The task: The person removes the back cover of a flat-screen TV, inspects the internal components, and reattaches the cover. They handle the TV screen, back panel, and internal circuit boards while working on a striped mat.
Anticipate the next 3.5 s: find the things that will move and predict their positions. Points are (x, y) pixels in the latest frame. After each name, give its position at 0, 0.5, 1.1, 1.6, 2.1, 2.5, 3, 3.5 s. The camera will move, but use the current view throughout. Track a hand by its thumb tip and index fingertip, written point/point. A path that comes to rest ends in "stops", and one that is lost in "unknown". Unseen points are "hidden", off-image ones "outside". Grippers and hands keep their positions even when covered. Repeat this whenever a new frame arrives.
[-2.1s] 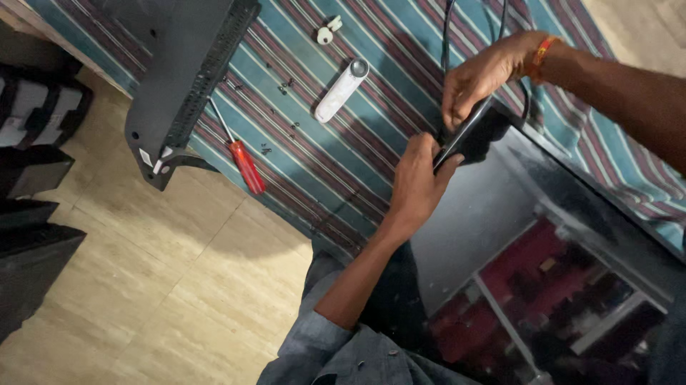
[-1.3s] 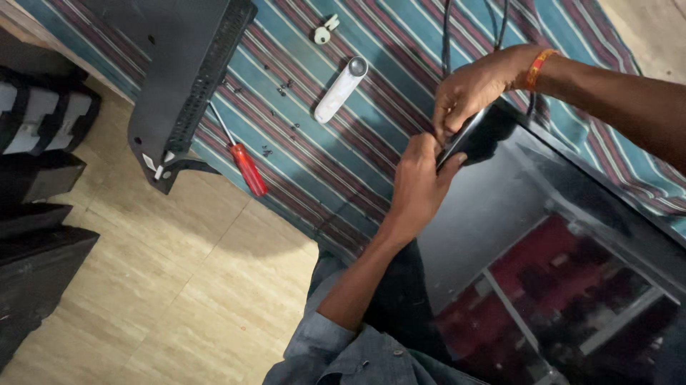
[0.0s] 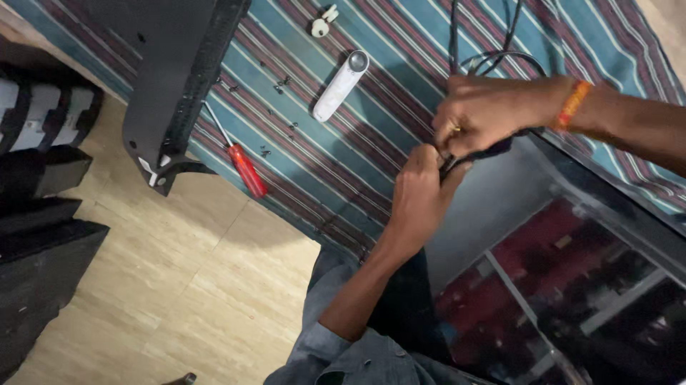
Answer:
flat-screen TV: (568, 278) (567, 271) (561, 273) (556, 278) (543, 289) (554, 340) (563, 340) (568, 316)
thin black TV bezel frame: (456, 163) (466, 162) (464, 167) (449, 173) (486, 153) (458, 231) (430, 197) (469, 188)
small yellow screwdriver: hidden hidden hidden hidden hidden (466, 245) (378, 132) (354, 102)
left hand: (469, 166)/(437, 164) (470, 181)/(438, 176) (470, 189)/(441, 181) (461, 183)/(435, 173) (473, 191)/(442, 184) (448, 269)/(443, 235) (417, 186)/(412, 165) (426, 278)/(421, 265)
right hand: (451, 153)/(446, 152) (464, 146)/(454, 149) (460, 150)/(456, 167) (467, 151)/(469, 149) (587, 33)/(577, 27) (490, 288)/(510, 258) outside outside

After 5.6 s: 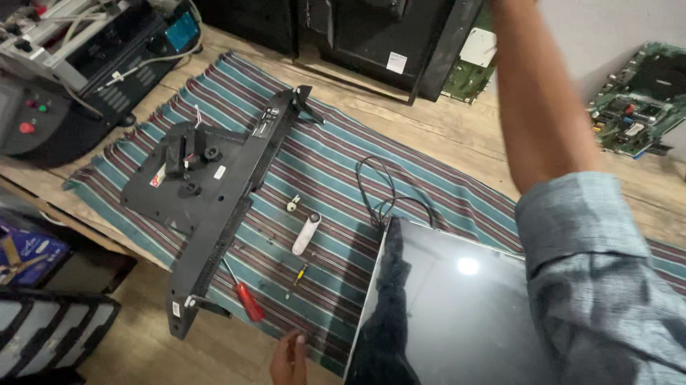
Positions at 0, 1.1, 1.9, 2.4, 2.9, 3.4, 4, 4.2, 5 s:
flat-screen TV: (504, 326) (504, 326) (537, 378) outside outside (507, 384) (506, 380) (508, 382) (498, 382)
left hand: (300, 340)/(300, 331) (301, 335)/(297, 327) outside/(338, 378) outside outside outside/(372, 375) (368, 384)/(379, 378) outside/(382, 381) outside

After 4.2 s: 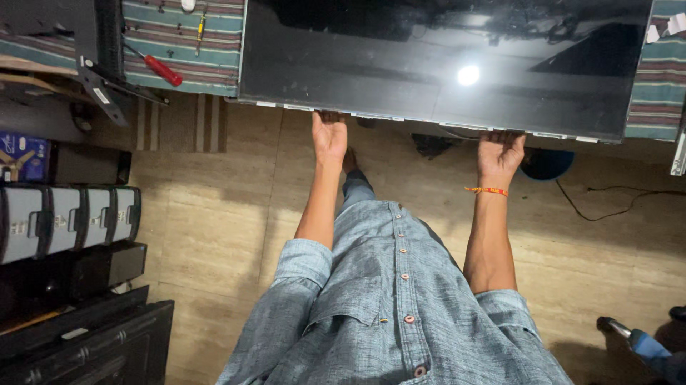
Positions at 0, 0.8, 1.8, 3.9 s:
flat-screen TV: (442, 51) (431, 57) (441, 39) outside
left hand: (311, 107)/(318, 98) (321, 103)/(325, 97) (246, 101)/(254, 95) outside
right hand: (529, 127)/(521, 118) (519, 128)/(515, 119) (617, 152)/(614, 148) outside

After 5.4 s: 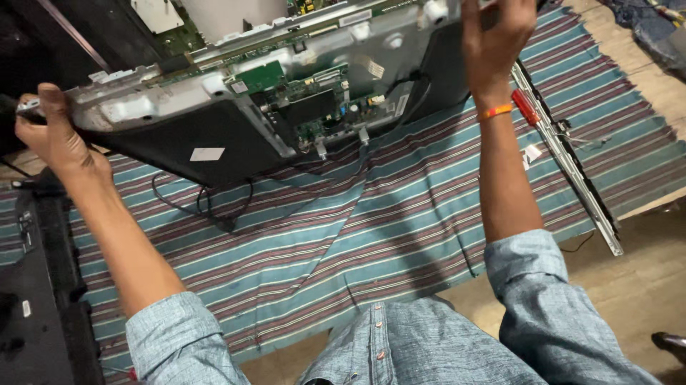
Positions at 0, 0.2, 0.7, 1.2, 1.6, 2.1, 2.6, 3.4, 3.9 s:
flat-screen TV: (305, 102) (301, 104) (304, 104) (297, 100) (299, 92) (298, 91) (305, 90) (307, 85) (304, 82)
left hand: (53, 92)/(38, 101) (52, 91)/(43, 111) (59, 103)/(41, 104) (44, 92)/(28, 98) (50, 83)/(41, 88) (46, 89)/(52, 101) (42, 89)/(49, 110) (54, 90)/(49, 81) (49, 81)/(52, 99)
right hand: outside/(485, 1) (424, 18)/(445, 12) (416, 20)/(434, 8) (419, 19)/(426, 21) (390, 34)/(391, 32) (194, 106)/(190, 80) (203, 103)/(212, 74) (208, 82)/(210, 73) (188, 80)/(197, 56)

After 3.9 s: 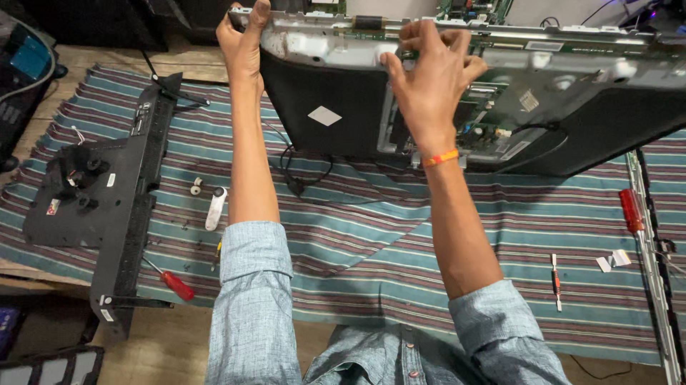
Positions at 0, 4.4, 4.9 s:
flat-screen TV: (477, 102) (447, 111) (458, 113)
right hand: (379, 56)/(403, 39) (470, 49)/(483, 33) (459, 68)/(483, 33)

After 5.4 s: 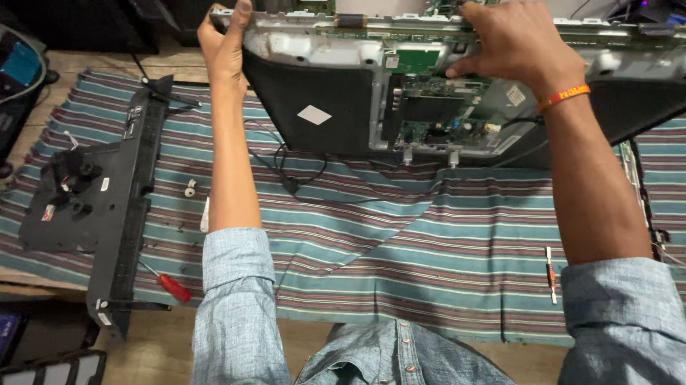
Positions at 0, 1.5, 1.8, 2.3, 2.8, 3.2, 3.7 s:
flat-screen TV: (450, 98) (441, 108) stops
left hand: (245, 6)/(234, 25) (323, 49)/(317, 34) (323, 50)/(316, 35) (323, 40)/(314, 37) (318, 39)/(301, 51) (316, 36)/(303, 49) (312, 40)/(308, 47)
right hand: (451, 73)/(470, 20) (455, 84)/(473, 39) (454, 84)/(464, 34) (449, 87)/(464, 44) (448, 86)/(472, 50) (446, 83)/(469, 51) (449, 79)/(470, 58)

